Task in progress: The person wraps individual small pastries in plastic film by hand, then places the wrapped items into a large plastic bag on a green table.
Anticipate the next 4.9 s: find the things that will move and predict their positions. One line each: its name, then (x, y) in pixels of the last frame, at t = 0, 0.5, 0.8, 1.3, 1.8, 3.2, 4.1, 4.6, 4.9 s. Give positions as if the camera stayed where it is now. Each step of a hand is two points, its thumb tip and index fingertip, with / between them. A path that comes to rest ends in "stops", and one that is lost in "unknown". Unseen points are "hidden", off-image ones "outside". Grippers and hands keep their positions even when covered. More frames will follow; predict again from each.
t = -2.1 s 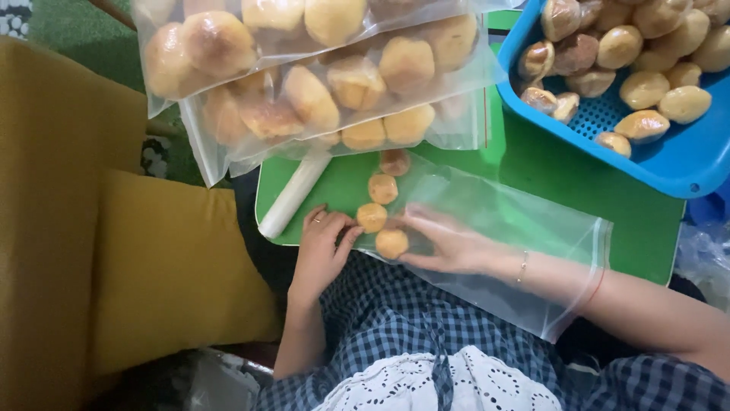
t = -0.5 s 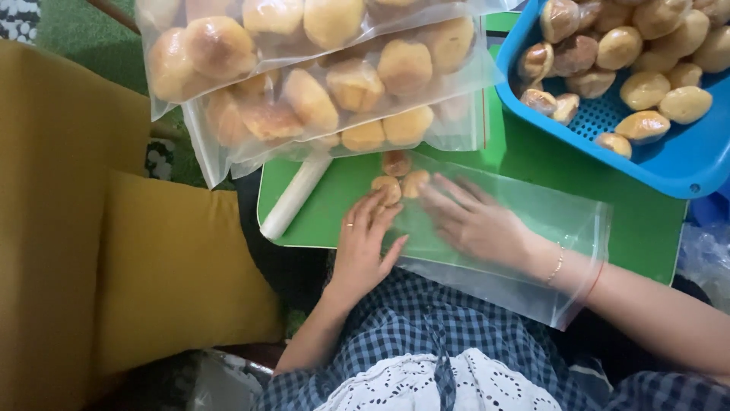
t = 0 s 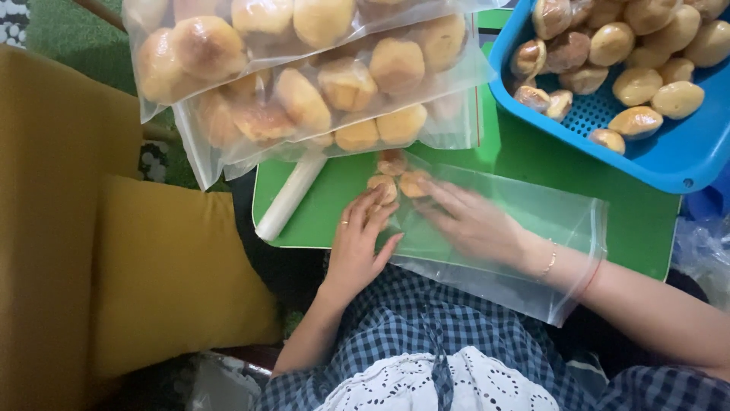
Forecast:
round golden-brown wrapped pastry: (415, 183) (416, 178) (415, 177) (416, 176) (418, 174) (421, 168) (417, 166) stops
left hand: (402, 234)/(397, 205) (401, 232)/(404, 205) (401, 231)/(404, 205) (401, 232)/(403, 205) (402, 232)/(404, 205) (402, 232)/(403, 204) (405, 202)/(403, 162) stops
right hand: (446, 219)/(423, 201) (462, 219)/(438, 205) (456, 216)/(430, 202) (458, 218)/(433, 204) (446, 217)/(431, 205) (447, 227)/(424, 189) (438, 214)/(425, 191) (431, 226)/(421, 189) (431, 219)/(424, 191)

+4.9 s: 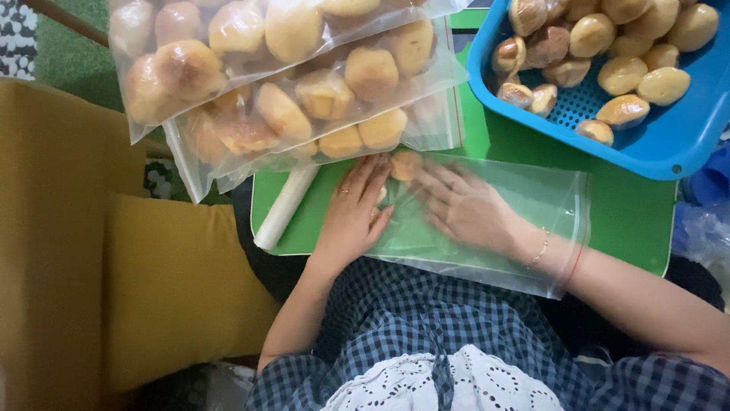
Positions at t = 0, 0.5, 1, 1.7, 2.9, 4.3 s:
pale yellow wrapped pastry: (692, 27) (692, 27) (692, 27) (692, 27) (687, 28) (538, 214)
left hand: (393, 206)/(391, 164) (392, 208)/(391, 168) (388, 218)/(413, 183) stops
right hand: (423, 217)/(414, 190) (424, 217)/(410, 181) (424, 223)/(413, 187) (568, 248)/(540, 226) (697, 32)/outside (557, 216)/(526, 197)

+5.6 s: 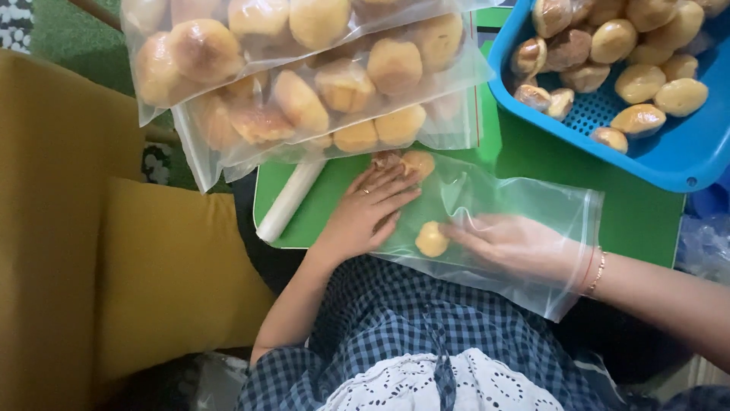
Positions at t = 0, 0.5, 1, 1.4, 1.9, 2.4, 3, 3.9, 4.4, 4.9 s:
pale yellow wrapped pastry: (431, 240) (428, 237) (423, 230) (414, 206) (408, 199) stops
left hand: (400, 215)/(421, 194) (399, 218)/(422, 198) (401, 217)/(422, 187) (401, 216)/(406, 164) (394, 209)/(399, 161) (391, 206)/(393, 155) (378, 199)/(384, 161) (378, 198)/(384, 162) (381, 199)/(384, 162) (376, 199)/(377, 169)
right hand: (474, 230)/(441, 225) (487, 257)/(439, 260) (479, 255)/(443, 249) (455, 237)/(426, 224) (472, 223)/(428, 208) (453, 224)/(426, 207) (456, 239)/(429, 221) (468, 263)/(444, 221) (651, 262)/(628, 251) (674, 67)/(666, 43)

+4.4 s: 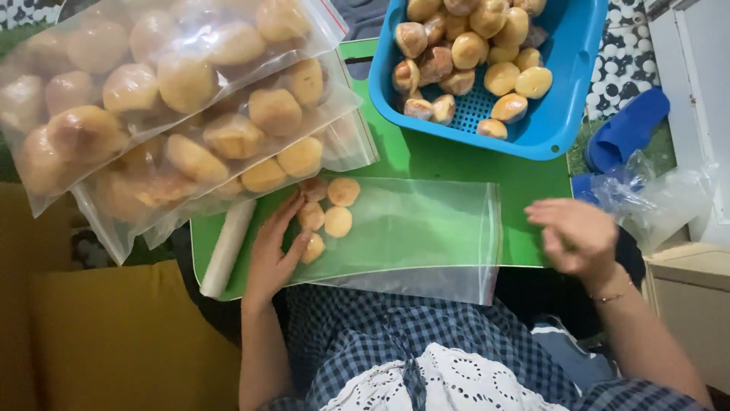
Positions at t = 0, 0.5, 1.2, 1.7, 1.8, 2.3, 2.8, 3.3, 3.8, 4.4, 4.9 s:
glossy golden wrapped pastry: (469, 50) (469, 50) (470, 58) (477, 101) (476, 102) (477, 109) (432, 215) (399, 258) (398, 273) (405, 263) (406, 260)
left hand: (308, 231)/(304, 197) (304, 232)/(300, 205) (303, 232)/(300, 206) (304, 228)/(302, 204) (304, 229)/(302, 205) (305, 230)/(303, 206) (354, 258)/(343, 228) (400, 250)/(398, 248) (385, 249)/(382, 251) (394, 288)/(385, 238) (399, 277)/(397, 244)
right hand: (545, 225)/(528, 220) (507, 68)/(494, 51) (484, 65)/(485, 55) (485, 101)/(489, 80) (484, 107)/(492, 90) (475, 127)/(482, 91) (420, 234)/(444, 159) (394, 276)/(402, 219) (388, 288)/(385, 256) (397, 282)/(401, 249) (410, 280)/(402, 247)

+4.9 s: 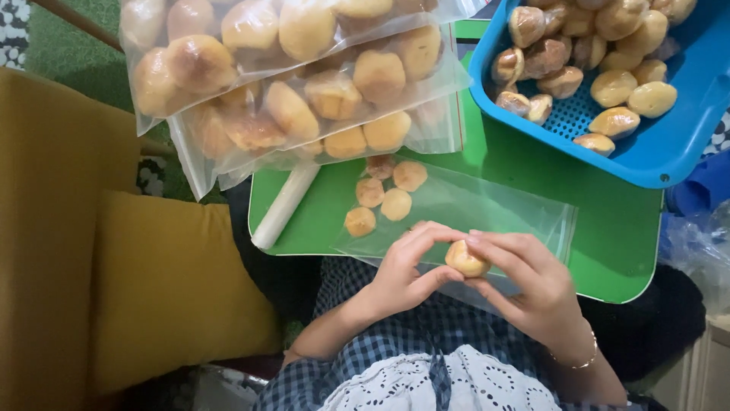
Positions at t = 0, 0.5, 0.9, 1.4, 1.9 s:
glossy golden wrapped pastry: (468, 258) (574, 244) (600, 253) (535, 258) (439, 247)
left hand: (462, 274)/(464, 240) (486, 292)/(495, 274) (510, 306)/(519, 282) (549, 294)/(555, 293) (563, 299)/(555, 308)
right hand: (470, 279)/(471, 244) (562, 259)/(577, 230) (596, 259)/(600, 241) (544, 269)/(524, 247) (442, 255)/(437, 233)

